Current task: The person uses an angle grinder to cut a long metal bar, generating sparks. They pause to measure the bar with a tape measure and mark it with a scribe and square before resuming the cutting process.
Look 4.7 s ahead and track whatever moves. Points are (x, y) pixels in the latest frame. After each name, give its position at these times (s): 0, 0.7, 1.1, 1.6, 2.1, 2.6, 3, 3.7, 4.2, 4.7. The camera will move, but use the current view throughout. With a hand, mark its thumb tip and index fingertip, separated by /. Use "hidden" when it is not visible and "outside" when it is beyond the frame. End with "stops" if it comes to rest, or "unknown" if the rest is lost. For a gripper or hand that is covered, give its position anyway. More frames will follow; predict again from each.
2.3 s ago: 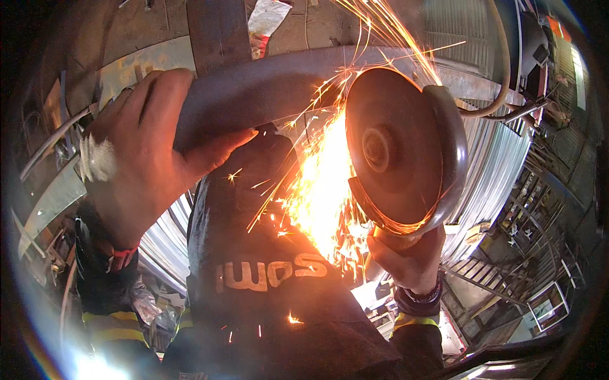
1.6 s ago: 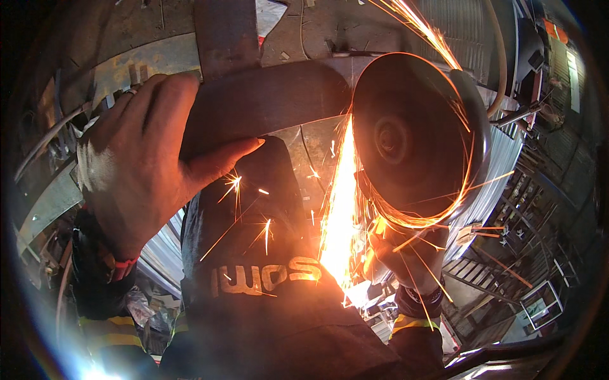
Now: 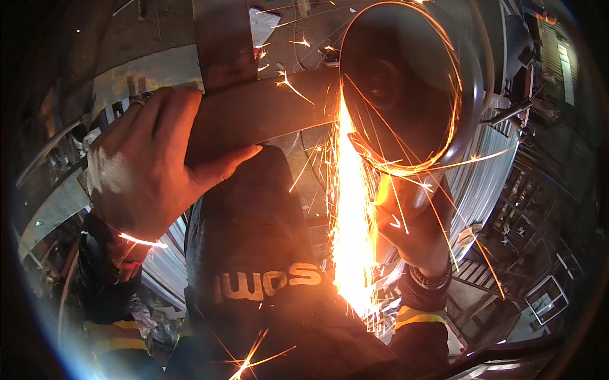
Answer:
orange angle grinder: (409, 138) (404, 158) (409, 142) (407, 176) (412, 141) (401, 182) (407, 159) (407, 160) (407, 158) (411, 145)
right hand: (382, 215)/(403, 158) (375, 232)/(396, 176) (379, 215)/(399, 161) (379, 243)/(397, 192) (383, 213)/(403, 156) (379, 246)/(400, 190) (378, 229)/(402, 173) (380, 231)/(401, 177) (378, 230)/(401, 169) (381, 216)/(404, 162)

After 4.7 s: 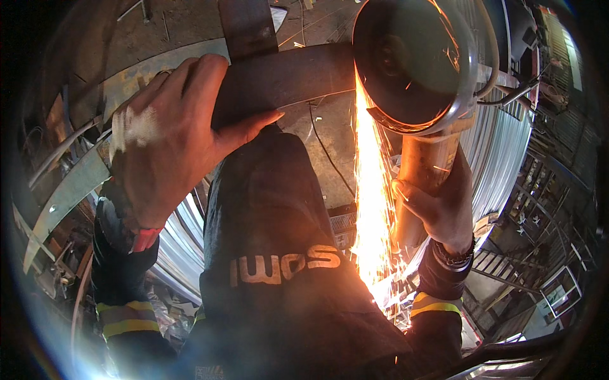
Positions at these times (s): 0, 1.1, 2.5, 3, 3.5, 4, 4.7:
orange angle grinder: (425, 114) (425, 112) (427, 135) (427, 125) (428, 122) (421, 145) (420, 128)
right hand: (402, 185)/(420, 132) (404, 183)/(422, 129) (406, 204)/(423, 151) (403, 195)/(422, 141) (405, 195)/(422, 139) (402, 215)/(424, 153) (400, 196)/(422, 138)

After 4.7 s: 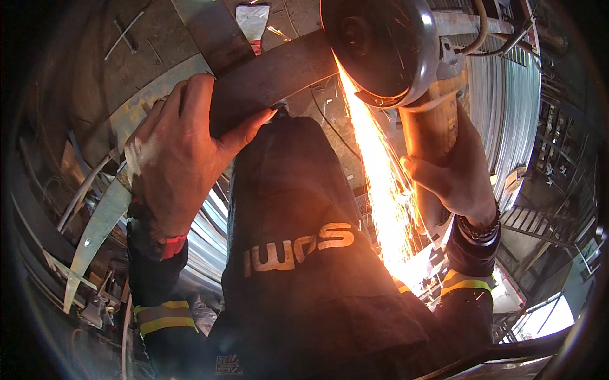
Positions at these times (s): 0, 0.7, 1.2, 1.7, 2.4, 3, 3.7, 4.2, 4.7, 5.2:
orange angle grinder: (417, 90) (416, 97) (416, 101) (415, 117) (410, 91) (414, 103) (411, 87) (415, 110) (419, 105) (413, 88)
left hand: (254, 119)/(215, 79) (263, 119)/(216, 85) (258, 118)/(215, 79) (262, 117)/(215, 87) (259, 115)/(211, 85) (264, 114)/(212, 93) (266, 116)/(211, 93) (269, 119)/(214, 95) (274, 118)/(216, 94) (269, 119)/(215, 89)
right hand: (411, 162)/(422, 100) (413, 167)/(423, 104) (415, 168)/(426, 108) (416, 181)/(425, 118) (409, 161)/(416, 96) (412, 172)/(422, 106) (411, 154)/(418, 99) (414, 178)/(423, 114) (414, 174)/(425, 110) (408, 155)/(420, 101)

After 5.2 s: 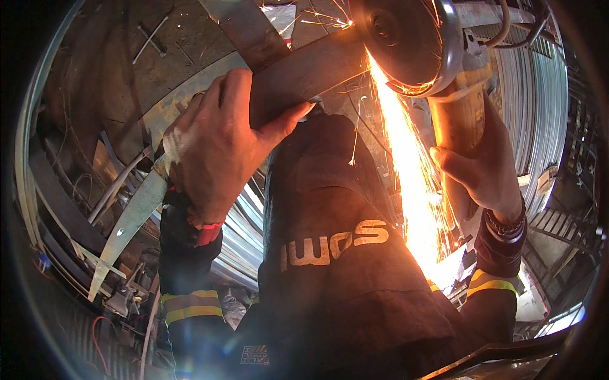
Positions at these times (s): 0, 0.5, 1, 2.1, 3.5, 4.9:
orange angle grinder: (443, 81) (440, 89) (443, 103) (443, 70) (579, 140) hidden
left hand: (304, 113)/(249, 85) (299, 113)/(245, 90) (297, 114)/(245, 91) (298, 105)/(248, 78) (503, 173)/(540, 182) (426, 116)/(419, 95)
right hand: (442, 149)/(451, 94) (442, 157)/(449, 94) (440, 169)/(451, 106) (443, 146)/(448, 82) (554, 149)/(544, 102) (519, 24)/(517, 16)

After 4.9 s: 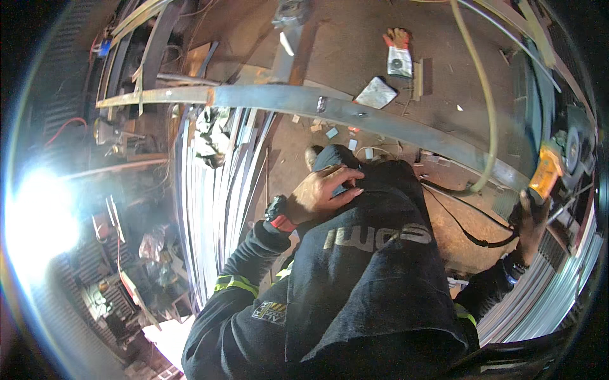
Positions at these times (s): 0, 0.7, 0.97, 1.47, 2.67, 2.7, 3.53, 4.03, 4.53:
orange angle grinder: (550, 169) (545, 169) (540, 171) (534, 172) stops
white marking scribe: (286, 44) (286, 44) (286, 44) (286, 44) (286, 44) (286, 44) (286, 44) (286, 44) (314, 46)
left hand: (356, 194)/(361, 176) (314, 215)/(314, 203) (305, 220)/(305, 210) (263, 200)/(269, 190) (289, 191)/(290, 182) (288, 187)/(289, 179) (168, 137)/(170, 129) (127, 90)/(125, 83) (130, 86)/(128, 80)
right hand: (523, 195)/(530, 189) (526, 196)/(534, 191) (536, 196)/(553, 191) (493, 252)/(508, 251) (392, 259)/(401, 227) (383, 257)/(390, 224) (191, 202)/(198, 178) (164, 104)/(172, 84) (310, 53)/(320, 48)

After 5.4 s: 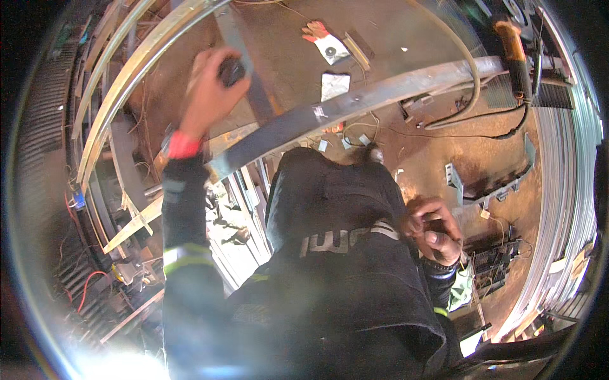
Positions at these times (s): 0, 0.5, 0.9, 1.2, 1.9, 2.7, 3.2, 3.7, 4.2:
tape measure with green blade: (230, 70) (329, 247) (311, 248) (213, 235) (183, 218) (178, 201) stops
white marking scribe: (320, 165) (361, 214) (350, 208) (380, 96) (335, 93) (314, 144) (297, 148) (292, 142) (291, 141)
left hand: (250, 80)/(235, 56) (356, 271)/(310, 198) (331, 264)/(300, 204) (221, 215)/(214, 222) (189, 190)/(185, 204) (180, 201)/(175, 198) (183, 208)/(177, 204) stops
right hand: (425, 234)/(416, 215) (344, 249)/(328, 228) (333, 235)/(335, 215) (358, 100)/(370, 104) (359, 101)/(358, 91) (327, 157)/(323, 142) (300, 161)/(293, 144) (287, 153)/(284, 135) (288, 153)/(285, 141)

